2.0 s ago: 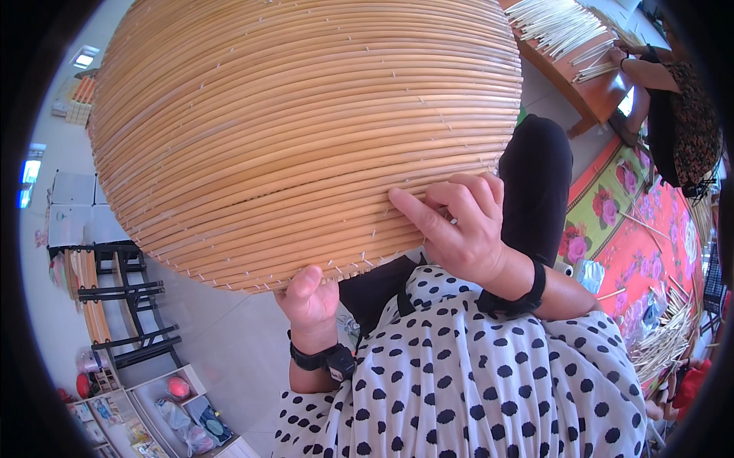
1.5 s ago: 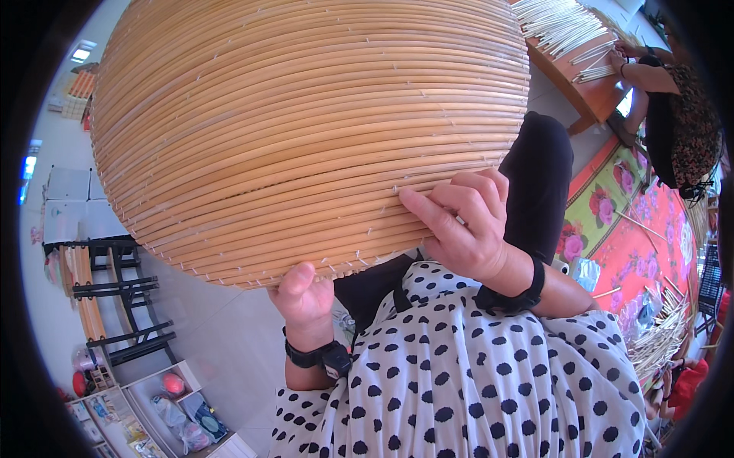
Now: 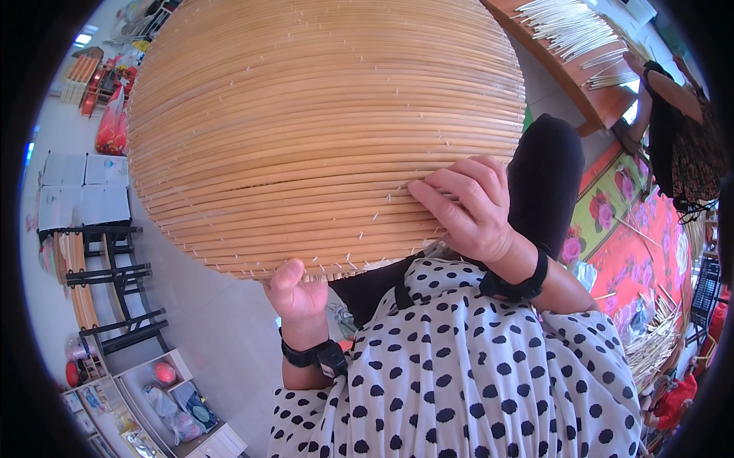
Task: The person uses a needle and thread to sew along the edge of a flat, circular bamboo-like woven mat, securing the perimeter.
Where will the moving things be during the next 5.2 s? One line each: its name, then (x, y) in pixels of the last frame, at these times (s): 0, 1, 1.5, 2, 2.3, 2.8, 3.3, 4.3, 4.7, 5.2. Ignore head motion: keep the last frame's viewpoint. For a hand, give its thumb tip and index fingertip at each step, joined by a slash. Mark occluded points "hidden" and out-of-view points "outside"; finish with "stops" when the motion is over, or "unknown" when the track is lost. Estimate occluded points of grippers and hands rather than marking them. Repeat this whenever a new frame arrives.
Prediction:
round woven bamboo-like mat: (327, 117) (288, 119) (280, 115) (286, 107) (287, 105) (289, 105) (286, 110) stops
left hand: (288, 268)/(268, 213) (313, 288)/(271, 230) (302, 267)/(258, 215) stops
right hand: (435, 208)/(418, 185) (441, 203)/(426, 175) (422, 226)/(400, 198) (418, 226)/(392, 195) (419, 226)/(395, 196) (418, 225)/(395, 197) (413, 225)/(390, 199) (412, 225)/(389, 199) (411, 226)/(398, 186) (410, 227)/(399, 186)

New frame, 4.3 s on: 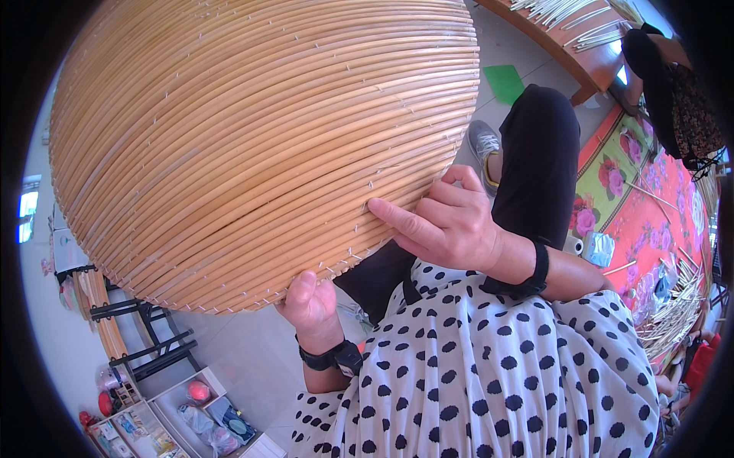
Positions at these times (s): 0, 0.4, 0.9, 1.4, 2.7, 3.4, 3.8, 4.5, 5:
right hand: (405, 220)/(373, 199) (405, 222)/(380, 184) (403, 223)/(381, 185) (406, 220)/(382, 185) (406, 220)/(371, 207) (405, 221)/(372, 202) (410, 223)/(382, 185) (409, 225)/(381, 177) (403, 226)/(372, 188)

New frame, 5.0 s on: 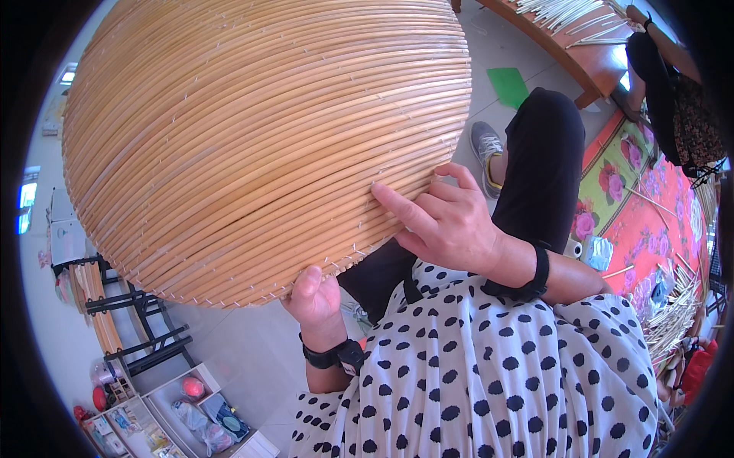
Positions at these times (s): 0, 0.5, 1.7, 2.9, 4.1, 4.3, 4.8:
round woven bamboo-like mat: (268, 131) (278, 124) (332, 112) (459, 102) (463, 107) (447, 113) (369, 116)
left hand: (310, 271)/(265, 227) (307, 259)/(275, 221) (331, 250)/(309, 206) (457, 201)/(456, 160) (513, 206)/(487, 143) (483, 199)/(476, 143) (325, 128)/(337, 102)
right hand: (406, 225)/(377, 185) (426, 224)/(421, 205) (434, 151)/(421, 144) (518, 145)/(511, 143) (517, 98)/(515, 106) (501, 78)/(499, 100) (428, 86)/(453, 64)

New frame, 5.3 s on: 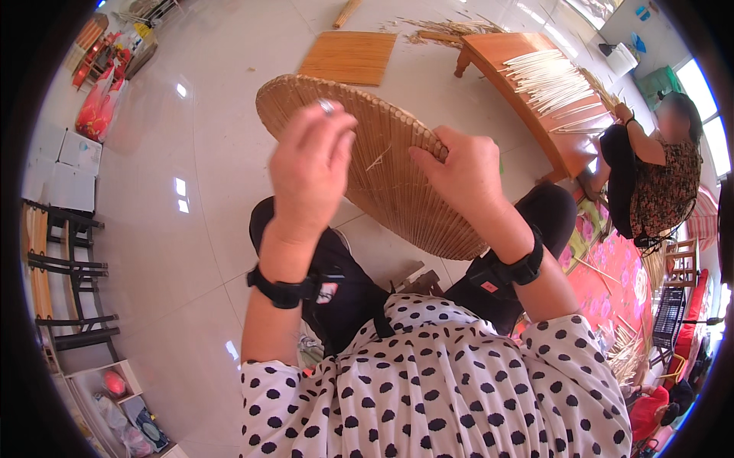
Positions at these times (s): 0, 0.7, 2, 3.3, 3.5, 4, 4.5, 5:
round woven bamboo-like mat: (376, 164) (379, 165) (380, 162) (384, 146) (384, 145) (379, 144) stops
needle with pale thread: (377, 160) hidden hidden (409, 160) (402, 148) (396, 139) stops
left hand: (345, 132)/(348, 119) (373, 143)/(375, 143) (372, 157)/(371, 156) (400, 173)/(405, 169) (394, 161)/(395, 153) (380, 155)/(384, 148) stops
right hand: (414, 151)/(439, 153) (403, 131)/(427, 133) (405, 137)/(430, 141) (434, 131)/(458, 138) (436, 128)/(458, 133) (429, 128)/(449, 129) (430, 127)/(447, 127) (429, 129)/(444, 125)

